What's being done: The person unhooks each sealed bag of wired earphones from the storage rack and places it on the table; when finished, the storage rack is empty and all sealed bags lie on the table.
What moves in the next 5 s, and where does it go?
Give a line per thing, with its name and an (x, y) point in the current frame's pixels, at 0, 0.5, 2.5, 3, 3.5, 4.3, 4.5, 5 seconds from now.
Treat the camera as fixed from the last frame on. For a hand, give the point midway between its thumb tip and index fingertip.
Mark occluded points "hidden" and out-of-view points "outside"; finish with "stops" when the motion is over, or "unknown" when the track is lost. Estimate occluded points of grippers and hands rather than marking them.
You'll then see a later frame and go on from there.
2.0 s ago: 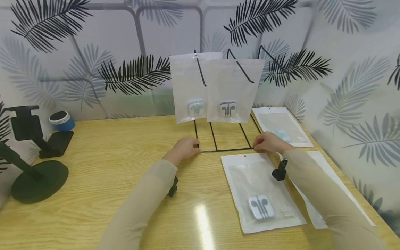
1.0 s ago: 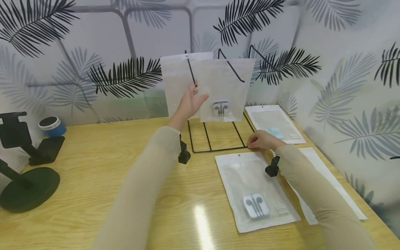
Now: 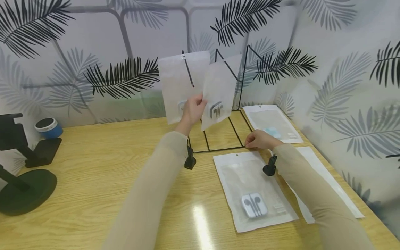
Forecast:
sealed bag with black earphones: (220, 92) (223, 96) (241, 123) (239, 138) (216, 164) (192, 180) (190, 187) (193, 196)
left hand: (208, 99) (204, 106) (221, 128) (217, 143) (198, 163) (175, 176) (172, 184) (170, 191)

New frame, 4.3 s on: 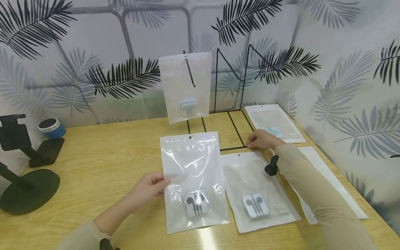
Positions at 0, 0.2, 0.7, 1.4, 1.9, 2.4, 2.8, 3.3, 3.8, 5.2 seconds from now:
sealed bag with black earphones: (193, 181) (192, 187) (195, 196) stops
left hand: (176, 176) (174, 184) (171, 191) (172, 192) (170, 193) (167, 168) (168, 133) (167, 93) (168, 79) (172, 82)

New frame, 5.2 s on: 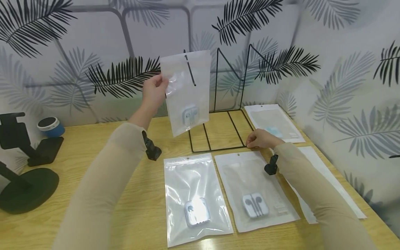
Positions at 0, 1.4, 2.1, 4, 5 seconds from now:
sealed bag with light blue earphones: (187, 93) (193, 118) (190, 130) (115, 196) (125, 207)
left hand: (172, 81) (173, 100) (167, 109) (102, 166) (116, 178)

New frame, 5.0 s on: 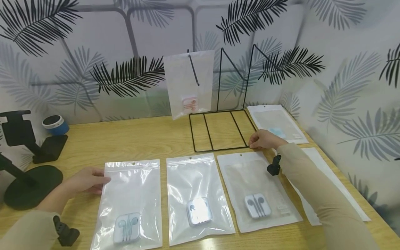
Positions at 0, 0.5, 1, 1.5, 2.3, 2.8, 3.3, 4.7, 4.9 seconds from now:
sealed bag with light blue earphones: (130, 205) (151, 207) stops
left hand: (119, 176) (111, 171) (116, 129) (147, 93) (171, 81) (174, 81) (174, 83) stops

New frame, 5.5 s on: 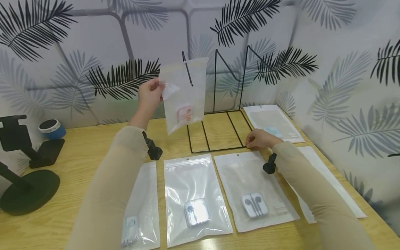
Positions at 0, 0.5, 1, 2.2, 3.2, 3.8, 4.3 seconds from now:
sealed bag with pink earphones: (184, 94) (186, 102) (188, 113) (158, 116) (125, 123) (133, 127) hidden
left hand: (169, 86) (169, 91) (170, 99) (138, 106) (112, 111) (115, 113) unknown

